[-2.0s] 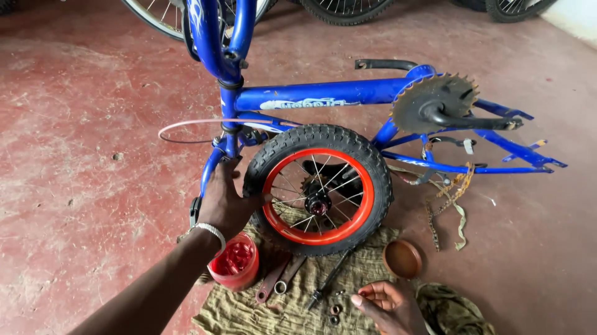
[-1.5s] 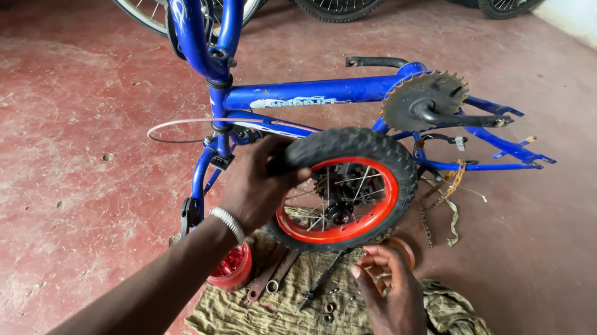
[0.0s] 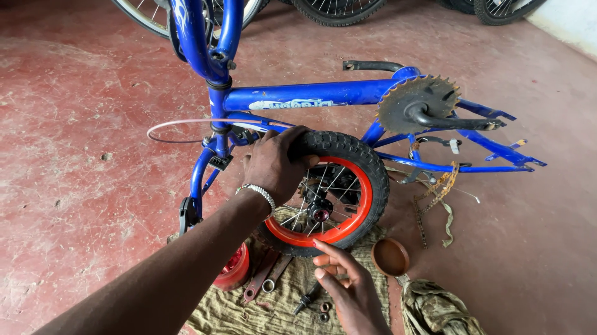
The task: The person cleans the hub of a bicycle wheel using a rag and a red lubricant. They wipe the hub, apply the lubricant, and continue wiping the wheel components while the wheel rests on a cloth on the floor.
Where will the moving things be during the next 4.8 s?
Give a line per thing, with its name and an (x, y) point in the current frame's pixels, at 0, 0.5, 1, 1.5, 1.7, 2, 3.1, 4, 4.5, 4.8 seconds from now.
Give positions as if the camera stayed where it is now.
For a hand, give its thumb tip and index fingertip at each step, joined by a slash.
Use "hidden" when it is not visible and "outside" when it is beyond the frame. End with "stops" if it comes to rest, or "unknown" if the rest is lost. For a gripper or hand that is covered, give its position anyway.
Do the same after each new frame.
left hand: (316, 161)/(308, 133) (299, 159)/(289, 124) (298, 159)/(291, 123) (298, 161)/(293, 127) (300, 166)/(295, 133) (312, 163)/(309, 125) (329, 155)/(336, 126) (333, 157)/(337, 126) (332, 157)/(337, 126) (333, 154)/(339, 120)
right hand: (318, 275)/(315, 246) (367, 292)/(360, 273) (369, 313)/(355, 287) (350, 282)/(355, 266) (336, 262)/(343, 228) (330, 265)/(333, 230) (314, 265)/(325, 212) (298, 275)/(308, 228) (286, 278)/(317, 215) (294, 285)/(307, 225)

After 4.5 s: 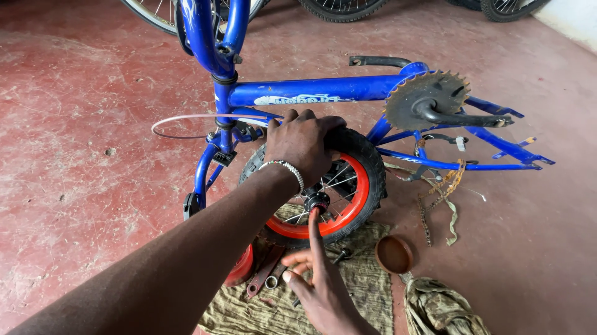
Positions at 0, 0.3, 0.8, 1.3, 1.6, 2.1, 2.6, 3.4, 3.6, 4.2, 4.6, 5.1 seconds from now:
small bicycle wheel with red rim: (312, 189) (318, 189) (310, 183) (310, 183) (310, 183) (310, 183) (310, 183) (310, 183) (310, 183) (310, 183) (310, 183) (321, 198)
jar of red grease: (241, 266) (241, 266) (241, 266) (244, 253) (245, 251) (257, 262) (259, 267) (225, 252) stops
left hand: (334, 154)/(340, 123) (336, 151)/(342, 117) (233, 308)/(218, 217) (268, 275)/(254, 216) (275, 270)/(258, 215) (261, 292)/(272, 228) (262, 291)/(277, 230) (303, 310)/(303, 296) outside/(297, 320) outside/(298, 324) (276, 253)/(275, 236) (278, 197)/(274, 172)
right hand: (288, 274)/(319, 212) (295, 281)/(309, 222) (302, 272)/(317, 218) (327, 297)/(286, 246) (325, 303)/(287, 257) (312, 289)/(296, 257) (301, 292)/(292, 280) (361, 301)/(350, 283) (363, 307)/(350, 282) (361, 313)/(352, 283) (356, 303)/(370, 282) (343, 280)/(350, 261)

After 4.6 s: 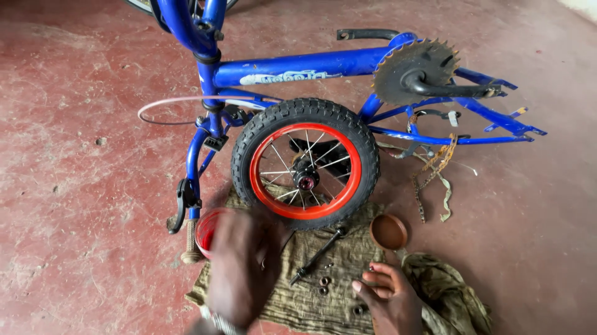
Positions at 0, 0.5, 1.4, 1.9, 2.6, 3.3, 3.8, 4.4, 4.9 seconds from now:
small bicycle wheel with red rim: (306, 165) (319, 186) (326, 181) stops
jar of red grease: (214, 233) (214, 233) (214, 233) (214, 233) (214, 233) (255, 262) (260, 268) (224, 238) (224, 238)
left hand: (275, 242)/(274, 225) (277, 187)/(272, 162) (300, 158)/(295, 131) (300, 159)/(293, 135) (218, 276)/(217, 190) (259, 293)/(272, 229) (255, 294)/(274, 237) (242, 264)/(214, 203) unknown
right hand: (357, 289)/(371, 269) (343, 267)/(350, 249) (319, 247)/(330, 200) (316, 251)/(323, 201) (324, 263)/(321, 242) (286, 296)/(283, 278) (269, 314)/(254, 293) (351, 270)/(346, 262) (348, 292)/(329, 269)

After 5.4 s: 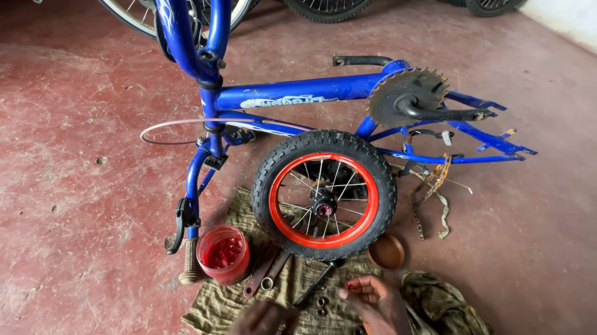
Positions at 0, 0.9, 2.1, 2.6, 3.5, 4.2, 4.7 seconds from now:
jar of red grease: (224, 254) (224, 254) (218, 253) (255, 267) (223, 254) stops
left hand: (292, 296)/(285, 304) (261, 201)/(260, 176) (232, 237)/(227, 220) (260, 303)/(261, 230) (236, 283)/(221, 220) (243, 275)/(220, 217) (243, 276)/(219, 217)
right hand: (343, 297)/(349, 286) (340, 252)/(328, 211) (346, 264)/(339, 249) (331, 277)/(326, 265) (340, 295)/(332, 277) (345, 293)/(333, 274) (344, 293)/(338, 280)

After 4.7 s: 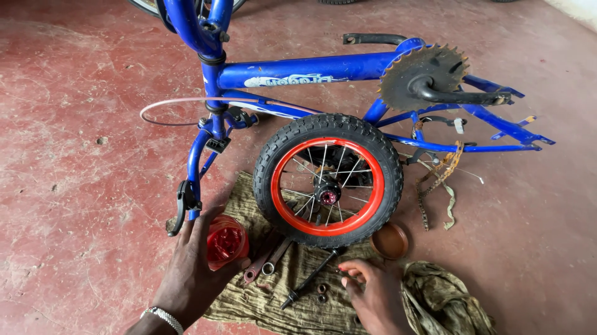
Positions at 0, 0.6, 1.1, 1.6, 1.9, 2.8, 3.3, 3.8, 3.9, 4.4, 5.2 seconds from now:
jar of red grease: (225, 244) (269, 271) (275, 272) (225, 249) (219, 246) (225, 253) stops
left hand: (246, 265)/(221, 204) (277, 305)/(286, 240) (277, 302)/(286, 246) (253, 269)/(212, 223) (245, 270)/(200, 227) (295, 170)/(288, 150) (302, 141)/(289, 120) stops
right hand: (348, 285)/(342, 271) (304, 282)/(293, 276) (282, 321)/(288, 280) (355, 287)/(340, 272) (354, 287)/(341, 267) (352, 258)/(357, 244) (331, 250)/(332, 204) (338, 254)/(330, 203) (334, 255)/(328, 202) (338, 251)/(328, 198) (317, 260)/(322, 205)

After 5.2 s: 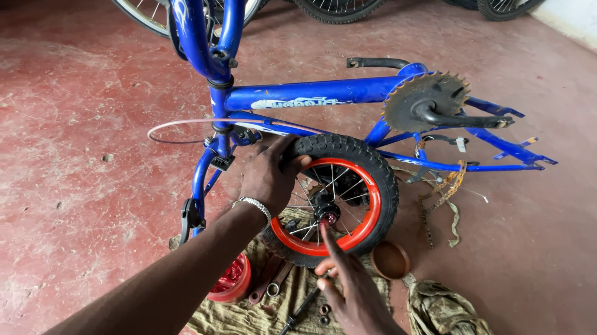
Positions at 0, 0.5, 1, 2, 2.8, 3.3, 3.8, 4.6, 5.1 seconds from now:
small bicycle wheel with red rim: (326, 201) (328, 201) (328, 202) (332, 198) (335, 208) (335, 208) (326, 207) (343, 216) (342, 215)
crumpled olive rag: (448, 310) (448, 310) (448, 310) (448, 310) (335, 278) (347, 298) (405, 288) (344, 270) (331, 272)
left hand: (308, 159)/(294, 138) (307, 159)/(295, 138) (307, 161)/(295, 139) (298, 178)/(272, 148) (316, 262)/(331, 271) (319, 256)/(349, 272) (297, 177)/(278, 167) (330, 198)/(304, 181) (330, 198)/(302, 180)
right hand: (323, 283)/(328, 225) (319, 275)/(330, 220) (340, 276)/(336, 221) (385, 275)/(376, 255) (333, 302)/(322, 282) (334, 317)/(339, 294) (389, 280)/(409, 274) (344, 255)/(349, 231) (349, 252)/(356, 232)

